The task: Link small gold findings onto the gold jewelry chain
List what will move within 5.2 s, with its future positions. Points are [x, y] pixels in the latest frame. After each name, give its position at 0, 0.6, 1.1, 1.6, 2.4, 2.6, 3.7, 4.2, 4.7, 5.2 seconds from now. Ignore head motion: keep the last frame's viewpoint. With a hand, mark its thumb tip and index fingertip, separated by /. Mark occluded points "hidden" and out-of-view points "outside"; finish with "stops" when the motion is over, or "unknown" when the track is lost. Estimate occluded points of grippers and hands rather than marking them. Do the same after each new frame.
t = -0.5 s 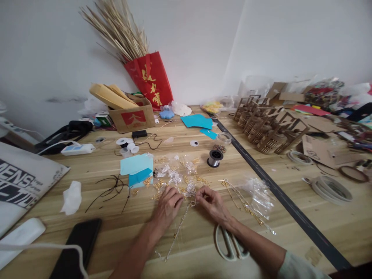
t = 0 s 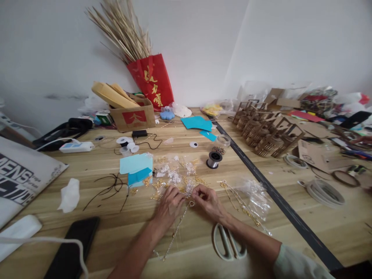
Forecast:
left hand: [183, 198]/[186, 200] [180, 198]/[183, 202] [177, 196]/[180, 199] [174, 190]/[176, 193] [173, 197]/[175, 199] [173, 198]/[174, 201] [177, 199]/[178, 202] [181, 198]/[183, 200] [176, 197]/[180, 198] [181, 198]/[182, 200]

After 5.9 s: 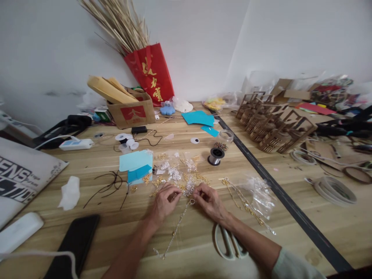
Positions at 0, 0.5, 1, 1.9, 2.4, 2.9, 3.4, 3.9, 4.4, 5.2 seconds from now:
left hand: [180, 192]/[181, 196] [184, 197]/[183, 198] [188, 200]/[186, 199] [187, 201]/[187, 200] [188, 202]/[189, 201] [188, 201]/[187, 199] [188, 200]/[187, 200] [188, 200]/[187, 200] [188, 201]/[188, 201] [188, 204]/[186, 202]
right hand: [194, 195]/[195, 197] [193, 197]/[193, 201] [192, 200]/[191, 202] [192, 203]/[189, 203] [192, 203]/[190, 203] [192, 202]/[190, 203] [192, 203]/[189, 204] stops

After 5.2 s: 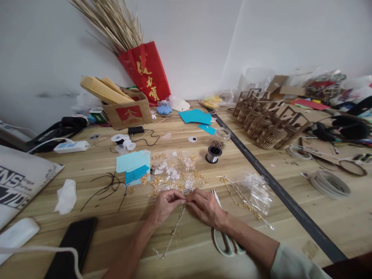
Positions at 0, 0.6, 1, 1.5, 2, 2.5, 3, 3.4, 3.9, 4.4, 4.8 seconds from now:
left hand: [186, 202]/[184, 201] [186, 201]/[185, 203] [188, 202]/[185, 205] [187, 202]/[184, 206] [188, 202]/[185, 206] [188, 202]/[185, 207] [187, 201]/[184, 206] [186, 200]/[184, 205] [187, 201]/[184, 205] [186, 200]/[183, 205] [179, 194]/[178, 199]
right hand: [189, 204]/[186, 203] [189, 204]/[187, 203] [189, 205]/[185, 203] [188, 205]/[185, 204] [188, 206]/[186, 205] [189, 206]/[187, 205] [190, 206]/[189, 207] [188, 207]/[194, 206] [189, 205]/[187, 204] stops

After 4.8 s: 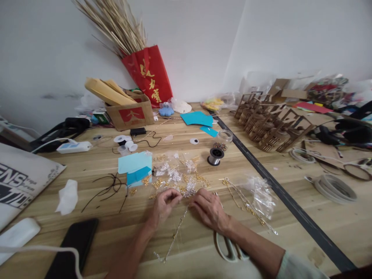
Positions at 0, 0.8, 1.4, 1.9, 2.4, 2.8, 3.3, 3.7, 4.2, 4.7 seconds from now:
left hand: [182, 197]/[180, 201] [180, 197]/[182, 193] [178, 195]/[181, 197] [189, 204]/[190, 210] [185, 202]/[184, 211] [178, 193]/[180, 196] [180, 196]/[182, 197] [180, 195]/[181, 199] stops

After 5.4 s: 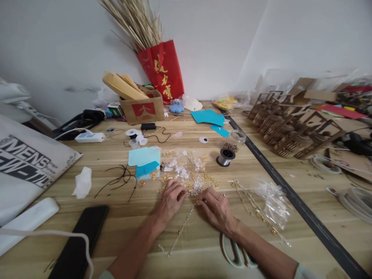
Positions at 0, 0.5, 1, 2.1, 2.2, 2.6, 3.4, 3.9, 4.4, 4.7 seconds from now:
right hand: [201, 201]/[198, 203] [208, 190]/[208, 193] [210, 190]/[210, 194] [208, 192]/[209, 196] stops

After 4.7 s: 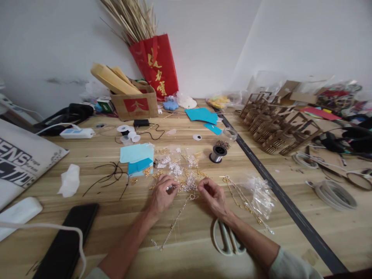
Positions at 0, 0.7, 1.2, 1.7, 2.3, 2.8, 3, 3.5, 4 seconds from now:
right hand: [199, 187]/[200, 191] [199, 188]/[199, 192] [199, 187]/[200, 191] [200, 186]/[201, 190] [200, 187]/[200, 190] [200, 186]/[201, 190] [202, 183]/[203, 187] [209, 176]/[210, 180] [208, 176]/[209, 180]

